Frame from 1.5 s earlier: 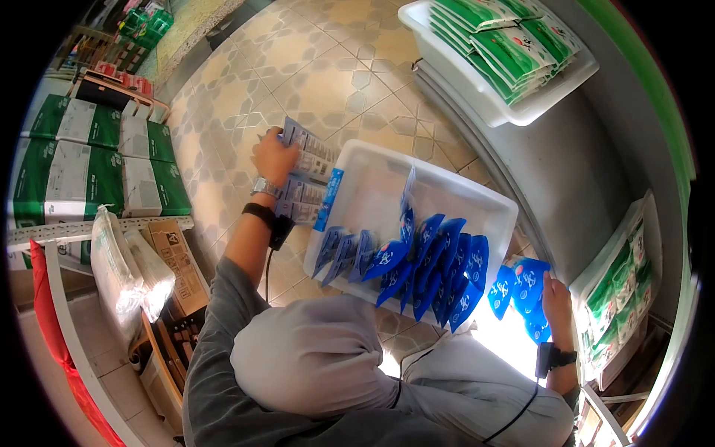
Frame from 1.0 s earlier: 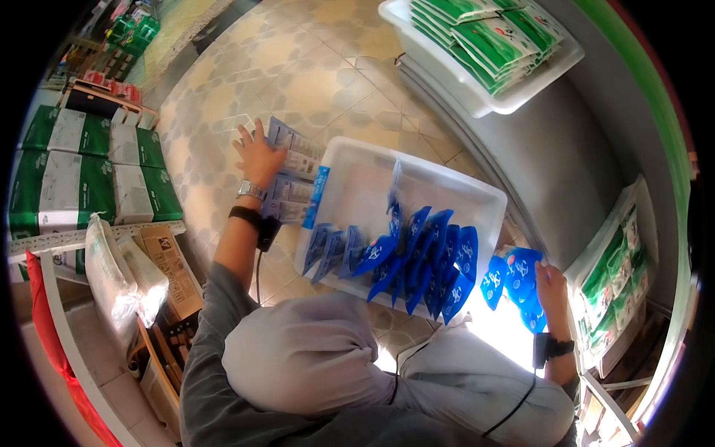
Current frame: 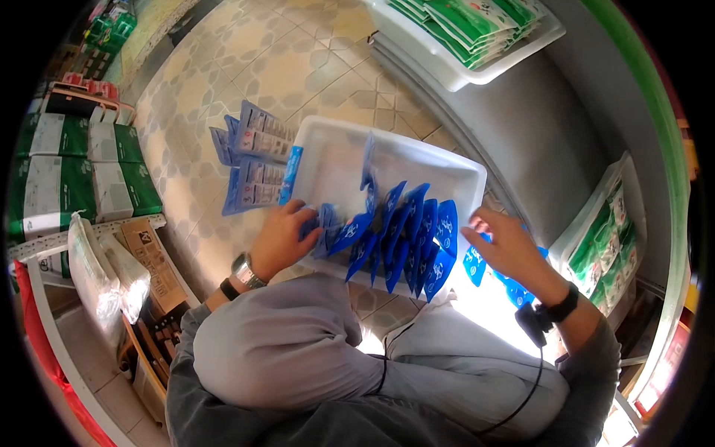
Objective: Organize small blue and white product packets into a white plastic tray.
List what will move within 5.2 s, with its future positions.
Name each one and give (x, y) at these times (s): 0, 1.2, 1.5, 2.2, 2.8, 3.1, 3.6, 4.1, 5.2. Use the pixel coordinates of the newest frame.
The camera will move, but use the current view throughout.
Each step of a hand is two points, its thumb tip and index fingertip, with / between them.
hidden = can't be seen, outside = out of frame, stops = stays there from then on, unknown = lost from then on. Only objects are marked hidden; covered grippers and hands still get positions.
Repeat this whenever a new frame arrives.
bunch of blue and white packets: (328, 231) (337, 225) (342, 230) (195, 251) (246, 253) (254, 231) (257, 222) hidden (256, 234)
left hand: (318, 231)/(312, 217) (340, 243)/(336, 237) (324, 231)/(315, 232) (170, 273)/(163, 269) (230, 258)/(222, 262) (245, 239)/(242, 240) (257, 235)/(241, 212) (288, 228)/(272, 206) (368, 184)/(365, 168)
right hand: (467, 232)/(474, 230) (409, 213)/(428, 220) (417, 210)/(432, 222) (419, 208)/(436, 222) (419, 208)/(435, 222) (418, 209)/(435, 221) (419, 206)/(435, 221) (427, 207)/(442, 225) (419, 215)/(436, 223)

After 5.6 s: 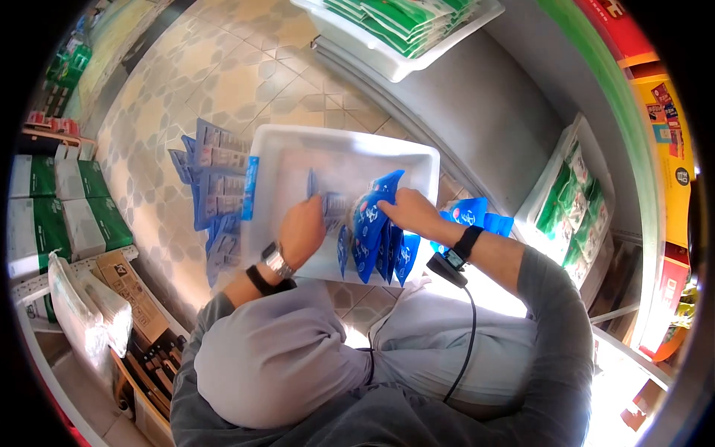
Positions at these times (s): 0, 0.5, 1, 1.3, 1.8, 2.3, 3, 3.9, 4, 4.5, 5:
bunch of blue and white packets: (328, 206) (326, 208) (334, 212) (334, 212) (329, 216) (316, 231) (245, 218) (105, 247) (121, 242) (172, 221) (177, 205)
bunch of blue and white packets: (373, 222) (381, 215) (382, 207) (381, 205) (392, 191) (480, 226) (506, 308) (448, 295) (459, 293) (467, 269) (447, 262)
left hand: (316, 217)/(316, 211) (357, 233)/(337, 219) (365, 255)/(343, 219) (353, 247)/(346, 234) (333, 248)/(332, 239) (295, 225)/(286, 227) (200, 219)/(197, 216) (74, 246)/(77, 251) (93, 241)/(90, 249) (157, 219)/(151, 224) (165, 199)/(159, 198)
right hand: (380, 204)/(398, 213) (381, 201)/(393, 209) (379, 198)/(394, 208) (378, 199)/(392, 209) (401, 176)/(413, 197) (502, 197)/(499, 213) (548, 296)/(538, 294) (489, 285)/(487, 283) (483, 286)/(483, 288) (472, 275)/(479, 287) (464, 265)/(472, 274)

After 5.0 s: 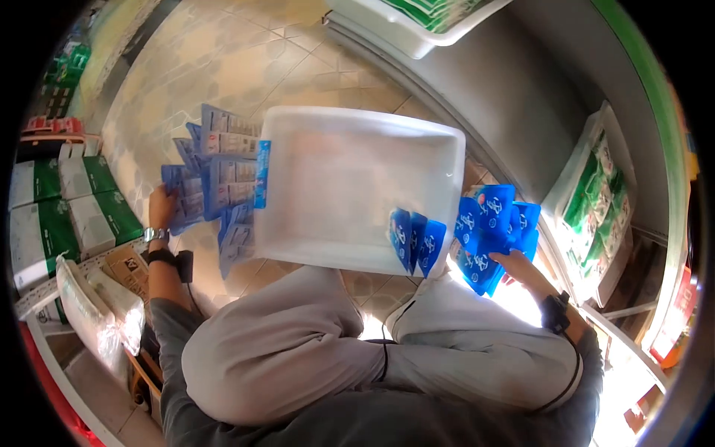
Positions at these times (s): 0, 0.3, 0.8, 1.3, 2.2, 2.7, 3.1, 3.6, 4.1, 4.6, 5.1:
blue and white packet: (399, 238) (399, 238) (399, 238) (399, 238) (399, 238) (397, 239) (373, 208) (326, 155) (333, 152) stops
blue and white packet: (416, 241) (416, 241) (416, 241) (416, 241) (416, 241) (402, 238) (386, 212) (394, 202) (400, 207) (397, 222) (380, 222)
blue and white packet: (431, 245) (431, 245) (431, 245) (431, 245) (432, 240) (408, 233) (397, 210) (400, 210) (404, 211) (408, 212) (411, 215)
left hand: (173, 190)/(167, 188) (185, 183)/(177, 175) (189, 181)/(177, 172) (187, 185)/(172, 174) (326, 229)/(328, 200) (392, 262)/(408, 199) (372, 234)/(379, 173) (328, 159)/(335, 128) (332, 173)/(335, 153) (384, 228)/(402, 185) (359, 202)/(363, 204)
right hand: (488, 255)/(495, 263) (488, 255)/(498, 262) (486, 253)/(499, 261) (498, 248)/(516, 259) (406, 251)/(428, 248) (403, 237)/(411, 244) (384, 210)/(399, 223) (403, 205)/(413, 221) (410, 209)/(422, 224) (399, 223)/(411, 236) (413, 219)/(409, 229)

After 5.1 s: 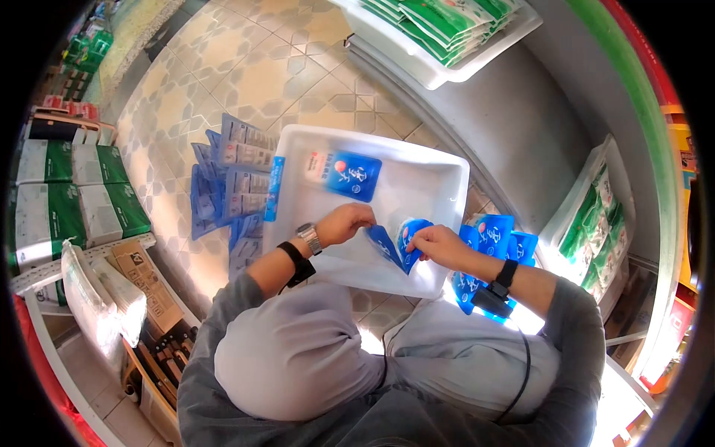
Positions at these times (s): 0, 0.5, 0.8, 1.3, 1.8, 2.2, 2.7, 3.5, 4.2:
blue and white packet: (384, 245) (340, 205) (339, 207) (332, 197) stops
blue and white packet: (413, 240) (417, 244) (419, 245) (385, 255) (331, 235) (331, 235) (310, 229) stops
blue and white packet: hidden hidden hidden hidden (469, 240) (469, 240) (487, 241) (402, 195) (405, 185)
left hand: (366, 223)/(369, 225) (335, 187)/(344, 182) (331, 196)/(339, 185) (374, 271)/(394, 214) (324, 251)/(344, 212) (326, 246)/(333, 221) (369, 258)/(379, 217) (373, 202)/(392, 165) (376, 191)/(401, 176)
right hand: (415, 244)/(410, 253) (425, 252)/(417, 249) (428, 249)/(416, 238) (401, 257)/(391, 256) (425, 272)/(426, 279) (471, 251)/(491, 258) (492, 252)/(507, 257) (423, 200)/(426, 210) (443, 240)/(443, 253)

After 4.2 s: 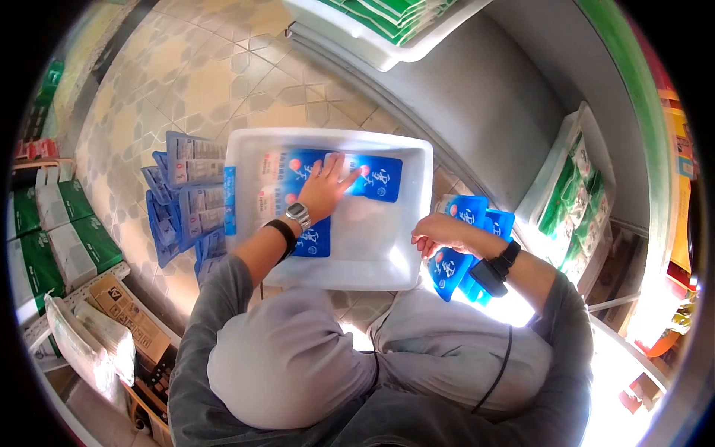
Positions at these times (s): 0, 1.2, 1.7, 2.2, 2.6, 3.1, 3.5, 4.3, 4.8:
blue and white packet: (467, 210) (471, 227) (365, 235) (376, 226) (360, 224) (360, 210) stops
blue and white packet: hidden hidden (485, 234) (485, 234) (485, 234) (485, 234) (478, 232) (383, 255) (352, 247)
left hand: (336, 186)/(361, 168) (361, 243)/(362, 201) (352, 256)/(367, 202) (350, 245)/(376, 197) (338, 237)/(364, 200) (346, 225)/(365, 196) (349, 228)/(356, 195) (359, 250)/(382, 201) (329, 253)/(359, 220)
right hand: (413, 232)/(415, 244) (483, 223)/(488, 230) (373, 234)/(378, 250) (397, 229)/(400, 241) (406, 243)/(404, 250) (442, 229)/(448, 246) (473, 241)/(487, 249) (383, 241)/(386, 252) (463, 246)/(486, 253)

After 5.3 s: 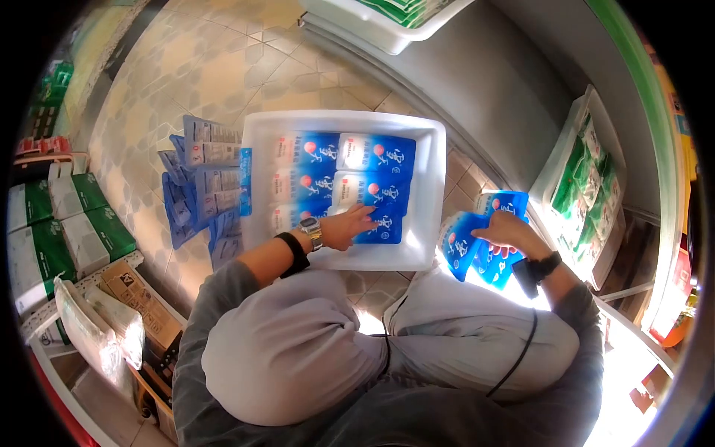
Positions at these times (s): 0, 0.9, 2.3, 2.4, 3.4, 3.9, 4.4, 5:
blue and white packet: (370, 227) (385, 226) stops
blue and white packet: (502, 207) (500, 213) (376, 153) stops
blue and white packet: hidden hidden hidden hidden (403, 193) (378, 188) stops
blue and white packet: hidden hidden hidden hidden hidden (486, 251) (483, 251) (435, 222)
left hand: (347, 244)/(377, 225) (374, 216)/(385, 195) (360, 167)/(356, 180) (362, 168)/(354, 179) (410, 203)/(405, 198) (365, 218)/(365, 224) (351, 217)/(344, 228) (408, 251)/(422, 222)
right hand: (474, 233)/(495, 246) (518, 216)/(530, 215) (467, 247)/(492, 253) (464, 252)/(487, 254) (422, 197)/(422, 196) (475, 196)/(477, 195) (491, 252)/(508, 262) (461, 257)/(462, 255)

